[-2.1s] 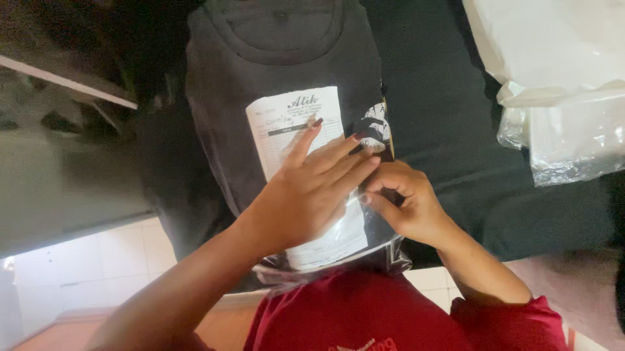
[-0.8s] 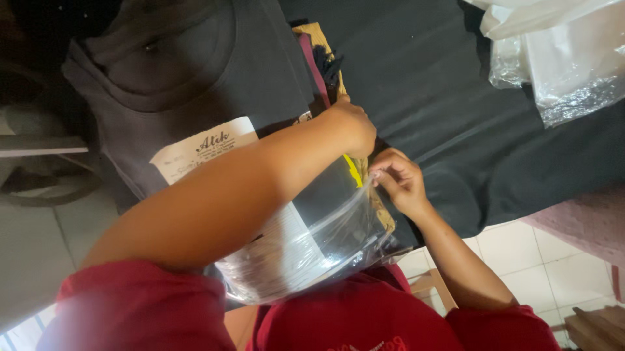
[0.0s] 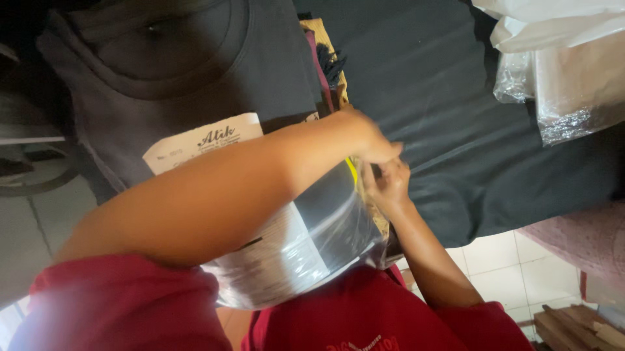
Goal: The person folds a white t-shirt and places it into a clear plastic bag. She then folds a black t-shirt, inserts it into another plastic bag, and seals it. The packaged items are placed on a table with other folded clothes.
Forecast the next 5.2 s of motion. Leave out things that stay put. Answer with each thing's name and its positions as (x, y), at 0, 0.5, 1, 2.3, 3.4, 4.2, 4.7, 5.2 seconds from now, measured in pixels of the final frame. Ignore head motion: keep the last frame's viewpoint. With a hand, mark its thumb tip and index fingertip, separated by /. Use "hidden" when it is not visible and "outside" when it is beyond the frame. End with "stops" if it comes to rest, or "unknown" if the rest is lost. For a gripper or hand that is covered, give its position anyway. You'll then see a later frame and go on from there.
stack of folded clothes with black t-shirt and receipt: (215, 132) (255, 120) (273, 88) (301, 172) (276, 131) (255, 182) (253, 186) (285, 159)
clear plastic bag: (308, 255) (311, 222) (318, 197) (145, 175) (148, 10) (99, 35) (118, 33) (164, 25)
left hand: (404, 151)/(378, 146) (479, 22)/(457, 19) (211, 207)/(216, 176) (166, 206)/(163, 180) (143, 108)/(166, 93) (183, 139)/(144, 120) (187, 149)/(145, 131) (113, 106)/(168, 92)
right hand: (366, 160)/(369, 152) (379, 70)/(361, 64) outside (506, 201)/(539, 181) (334, 112)/(327, 104) (264, 142)/(239, 58) (270, 154)/(248, 75) outside

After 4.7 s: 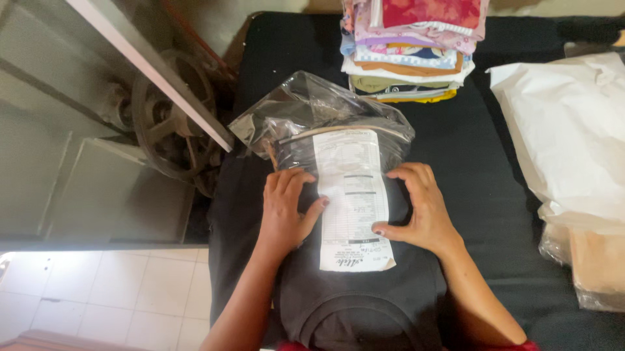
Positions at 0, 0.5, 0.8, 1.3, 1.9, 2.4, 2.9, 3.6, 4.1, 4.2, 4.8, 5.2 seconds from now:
clear plastic bag: (327, 127) (326, 130) (326, 137) (322, 129) (326, 136) (328, 140) (332, 146) (336, 151) (329, 147) (331, 150) (333, 152) (333, 159)
left hand: (326, 200)/(311, 178) (265, 156)/(292, 163) (281, 188)/(285, 181) (284, 157)/(276, 152) (257, 156)/(277, 163) (284, 182)/(249, 165) (335, 230)/(337, 183) (276, 177)/(282, 179) (324, 171)/(323, 131) (325, 194)/(336, 155) (269, 153)/(282, 157) (278, 186)/(256, 165)
right hand: (375, 228)/(390, 176) (417, 141)/(401, 142) (404, 168)/(377, 172) (402, 122)/(417, 108) (415, 141)/(397, 146) (415, 168)/(412, 152) (396, 263)/(363, 180) (396, 154)/(371, 163) (392, 180)/(367, 125) (389, 211)/(354, 150) (407, 128)/(397, 135) (418, 166)/(416, 146)

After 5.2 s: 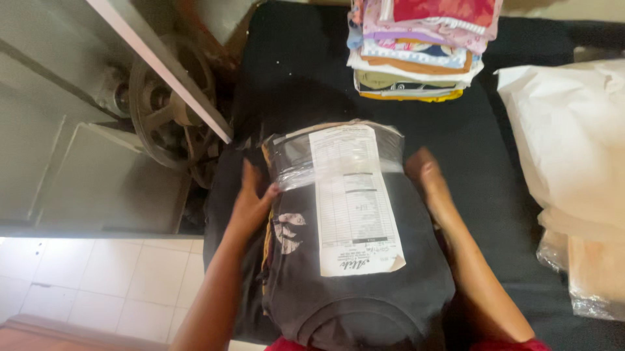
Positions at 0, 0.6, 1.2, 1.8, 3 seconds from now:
stack of folded clothes with black t-shirt and receipt: (353, 242) (356, 248) (363, 228) (354, 218) (349, 239)
clear plastic bag: (334, 156) (335, 157) (348, 150) (321, 138) (334, 147)
left hand: (277, 181)/(255, 159) (297, 224)/(318, 187) (284, 176)/(289, 172) (348, 150)/(338, 109) (292, 184)/(292, 174)
right hand: (421, 167)/(418, 146) (428, 235)/(379, 178) (402, 137)/(396, 141) (365, 163)/(352, 113) (334, 264)/(330, 201)

